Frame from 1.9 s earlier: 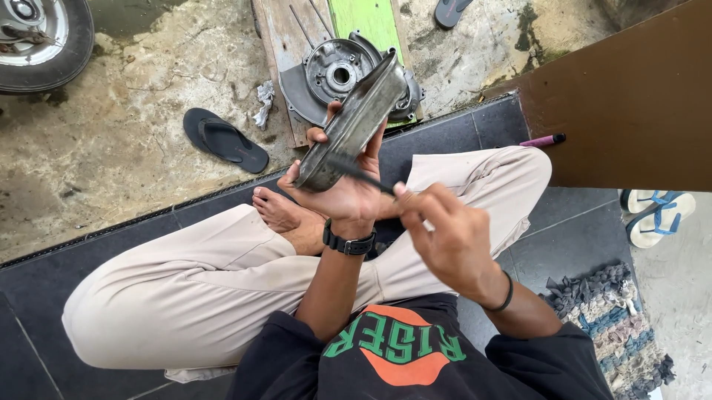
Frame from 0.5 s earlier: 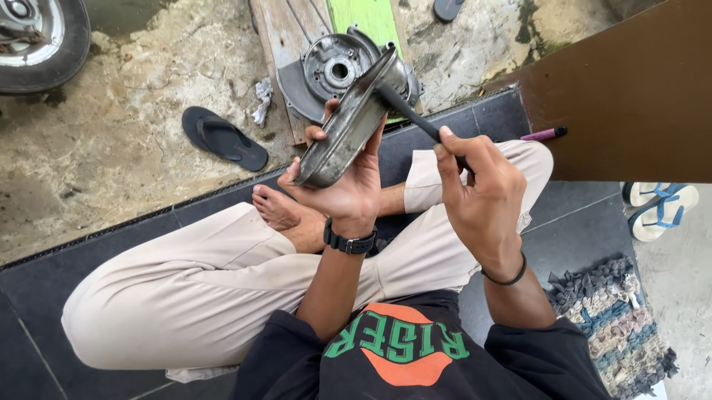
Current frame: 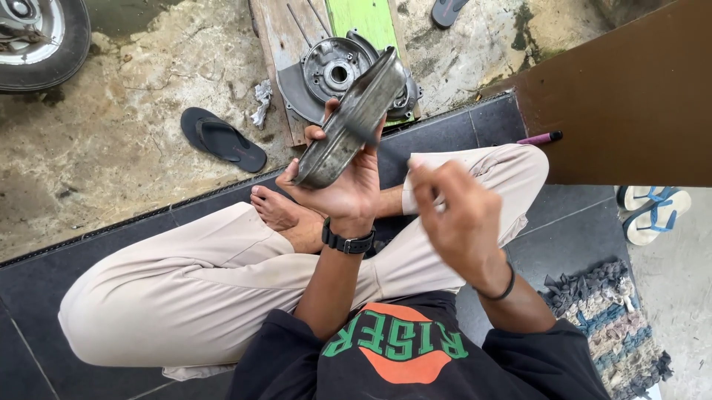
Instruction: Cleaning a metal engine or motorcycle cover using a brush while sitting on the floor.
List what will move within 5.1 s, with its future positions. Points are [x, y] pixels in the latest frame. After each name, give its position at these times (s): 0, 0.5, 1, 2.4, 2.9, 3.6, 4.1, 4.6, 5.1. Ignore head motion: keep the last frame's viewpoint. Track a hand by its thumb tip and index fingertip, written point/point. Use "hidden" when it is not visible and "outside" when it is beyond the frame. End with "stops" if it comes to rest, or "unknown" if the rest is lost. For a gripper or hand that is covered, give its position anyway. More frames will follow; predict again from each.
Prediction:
oblong metal engine cover: [349, 120] [348, 123] [351, 123] [363, 125] [410, 101] [489, 79] [464, 80] [438, 84] [455, 76]
black-handled cleaning brush: [392, 153] [386, 157] [415, 128] [424, 137] [450, 144] [547, 119] [499, 125] [502, 124] [521, 115]
left hand: [294, 160]/[318, 140] [291, 162]/[318, 142] [292, 162]/[320, 143] [299, 159]/[330, 142] [336, 135]/[372, 116] [393, 96]/[447, 62] [377, 103]/[416, 79] [361, 106]/[394, 68] [374, 109]/[405, 96]
right hand: [410, 173]/[408, 177] [407, 176]/[410, 188] [433, 145]/[432, 151] [441, 153]/[440, 163] [467, 170]/[476, 163] [554, 148]/[563, 147] [511, 159]/[523, 151] [509, 153]/[519, 144] [527, 141]/[537, 143]

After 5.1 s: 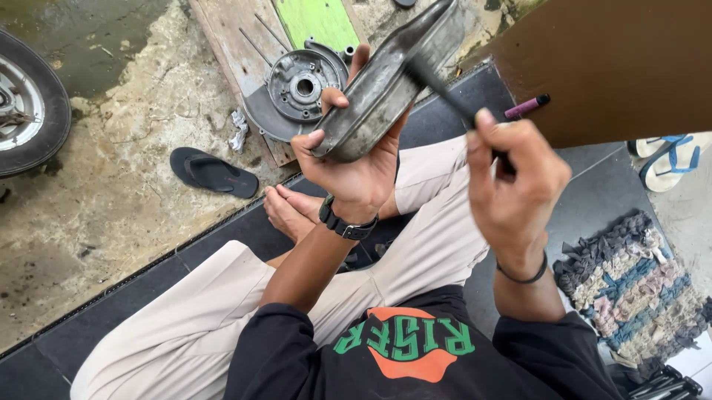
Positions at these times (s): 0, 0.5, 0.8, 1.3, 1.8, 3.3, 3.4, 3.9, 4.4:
oblong metal engine cover: [388, 80] [359, 86] [344, 94] [351, 92] [396, 102] [397, 92] [397, 93] [393, 94] [388, 92]
black-handled cleaning brush: [458, 106] [443, 95] [417, 106] [403, 133] [484, 39] [462, 90] [472, 72] [447, 103] [413, 144]
left hand: [318, 127]/[343, 109] [292, 132]/[318, 120] [265, 132]/[308, 134] [288, 134]/[313, 133] [319, 118]/[350, 130] [376, 158]/[376, 140] [376, 157]/[371, 146] [372, 157]/[370, 143] [368, 155]/[368, 142]
right hand: [471, 130]/[480, 130] [456, 119]/[466, 117] [431, 129]/[441, 120] [422, 157]/[426, 146] [463, 62]/[457, 27] [470, 105]/[482, 92] [485, 94]/[485, 62] [466, 125]/[466, 93] [446, 166]/[433, 137]

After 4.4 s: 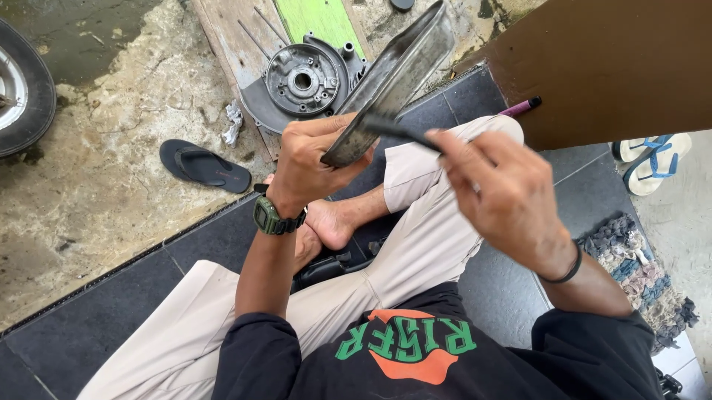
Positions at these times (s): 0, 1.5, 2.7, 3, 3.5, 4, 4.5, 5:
oblong metal engine cover: [388, 84] [381, 85] stops
black-handled cleaning brush: [413, 137] [444, 88] [418, 117] [407, 128] [453, 76] [399, 135] [452, 83] [409, 138]
left hand: [367, 148]/[368, 135] [362, 145]/[356, 142] stops
right hand: [446, 160]/[433, 130] [465, 109]/[457, 75] [446, 131]/[434, 100] [435, 144]/[424, 113] [466, 97]/[463, 58] [422, 153]/[411, 123] [467, 106]/[462, 72] [430, 156]/[421, 123]

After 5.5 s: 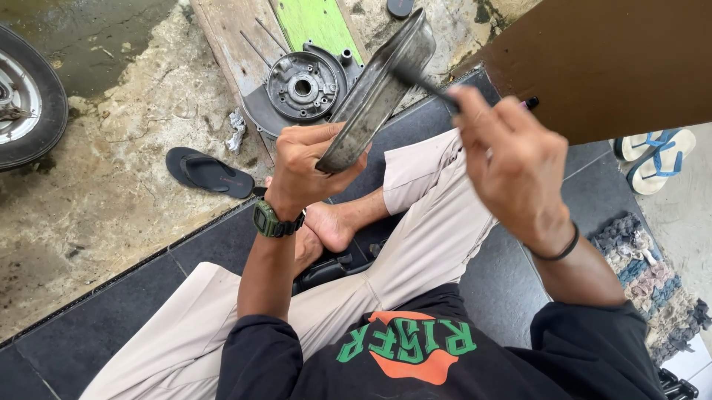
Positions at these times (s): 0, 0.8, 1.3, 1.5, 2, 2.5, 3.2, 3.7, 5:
oblong metal engine cover: [377, 92] [373, 93] [383, 102] [370, 127] [372, 114] [359, 108] [361, 111] [372, 118] [365, 121]
black-handled cleaning brush: [443, 96] [446, 81] [425, 91] [393, 103] [411, 74] [403, 79] [430, 81] [428, 101] [425, 93]
left hand: [360, 151]/[355, 150] [357, 149]/[352, 148] [371, 150]/[359, 149] [369, 159]/[372, 135] [375, 162]/[369, 109] [396, 150]/[366, 66] [382, 134]/[374, 124] [386, 140]/[392, 123] [381, 143]/[390, 127]
right hand: [463, 113]/[456, 81] [463, 101]/[460, 68] [399, 127]/[424, 82] [377, 143]/[377, 83] [403, 119]/[399, 71] [393, 113]/[385, 74] [434, 85]/[431, 76] [382, 117]/[411, 100] [404, 91]/[431, 92]

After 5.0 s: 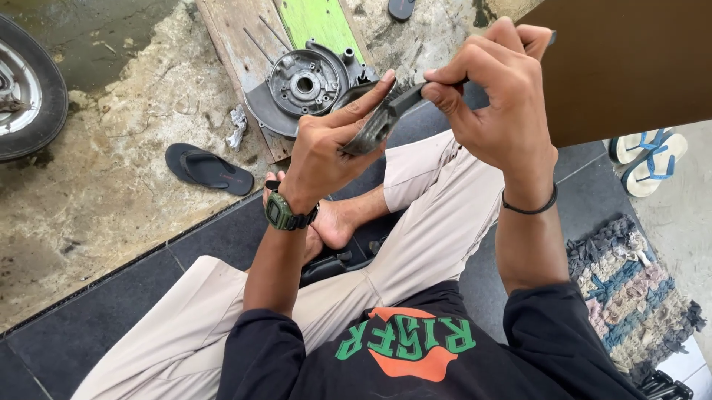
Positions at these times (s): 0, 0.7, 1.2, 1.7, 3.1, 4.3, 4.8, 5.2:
black-handled cleaning brush: [427, 90] [423, 97] [404, 134] [407, 128] [410, 120] [440, 95] [420, 127] [413, 126]
left hand: [382, 140]/[392, 124] [381, 134]/[391, 115] [383, 137]/[377, 136] [379, 134]/[384, 121] [376, 134]/[386, 119] [381, 147]/[393, 130] [383, 148]/[392, 135] [401, 148]/[399, 134]
right hand: [407, 88]/[433, 89] [399, 93]/[435, 95] [384, 132]/[414, 136] [391, 126]/[417, 132] [400, 112]/[431, 126] [398, 112]/[436, 94] [384, 142]/[419, 120] [382, 142]/[412, 127]

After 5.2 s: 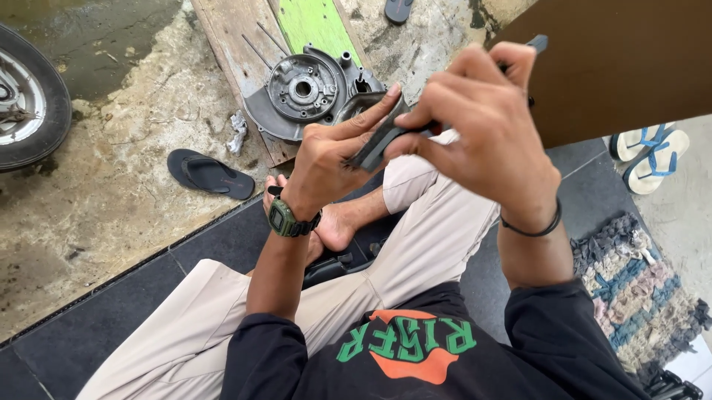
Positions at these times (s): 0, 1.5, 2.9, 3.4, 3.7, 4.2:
black-handled cleaning brush: [412, 124] [422, 114] [409, 133] [450, 94] [440, 102] [428, 116]
left hand: [400, 147]/[397, 133] [381, 152]/[392, 131] [395, 146]/[392, 133] [386, 145]/[389, 136] [382, 148]/[387, 140] [385, 152]/[389, 140]
right hand: [380, 140]/[411, 125] [381, 144]/[415, 114] [379, 150]/[409, 133] [405, 114]/[445, 94] [398, 125]/[432, 101] [394, 140]/[428, 116]

